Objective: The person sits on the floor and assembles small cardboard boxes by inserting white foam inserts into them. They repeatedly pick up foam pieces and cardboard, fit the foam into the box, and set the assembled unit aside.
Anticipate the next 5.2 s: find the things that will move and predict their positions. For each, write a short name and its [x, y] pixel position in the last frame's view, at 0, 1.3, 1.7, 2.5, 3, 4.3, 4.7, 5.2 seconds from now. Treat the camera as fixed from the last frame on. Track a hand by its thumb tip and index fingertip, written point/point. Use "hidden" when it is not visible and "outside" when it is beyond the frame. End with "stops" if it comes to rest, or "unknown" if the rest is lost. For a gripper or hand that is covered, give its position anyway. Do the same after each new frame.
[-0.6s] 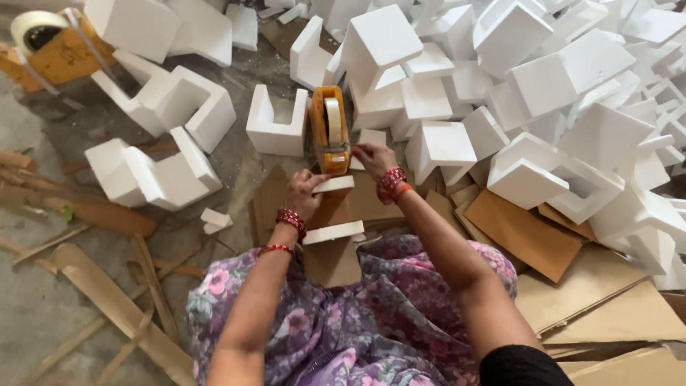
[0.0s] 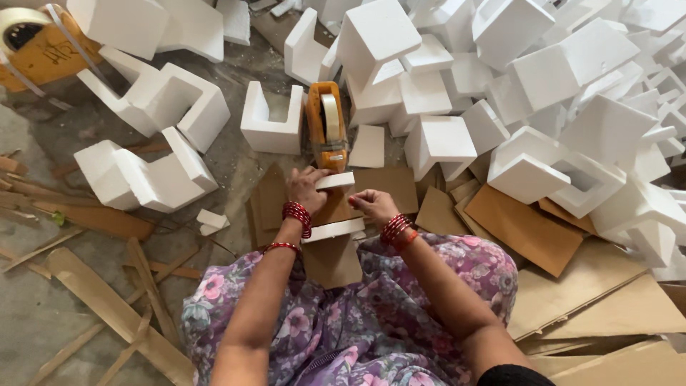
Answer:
left hand: [320, 192]/[329, 173] [320, 197]/[333, 178] [321, 195]/[334, 177] [320, 199]/[329, 183] [320, 200]/[328, 185] [340, 190]/[340, 171] [334, 191]/[338, 171] [340, 189]/[338, 170]
right hand: [352, 197]/[353, 198] [338, 157]/[338, 166] [335, 162]/[335, 166] [347, 174]/[348, 172] [340, 200]/[343, 175] [349, 142]/[356, 144] [350, 140]/[357, 149] [335, 146]/[341, 151]

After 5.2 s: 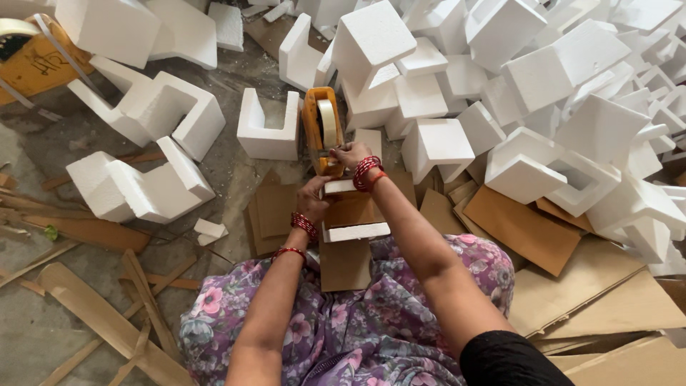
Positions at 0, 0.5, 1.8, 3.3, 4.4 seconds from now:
left hand: [337, 195]/[334, 176] [327, 197]/[338, 177] [332, 206]/[328, 192] [334, 210]/[329, 190] [332, 220]/[303, 206]
right hand: [331, 151]/[337, 156] [345, 210]/[347, 215] [344, 172]/[344, 169] [343, 197]/[352, 186] [349, 203]/[364, 194]

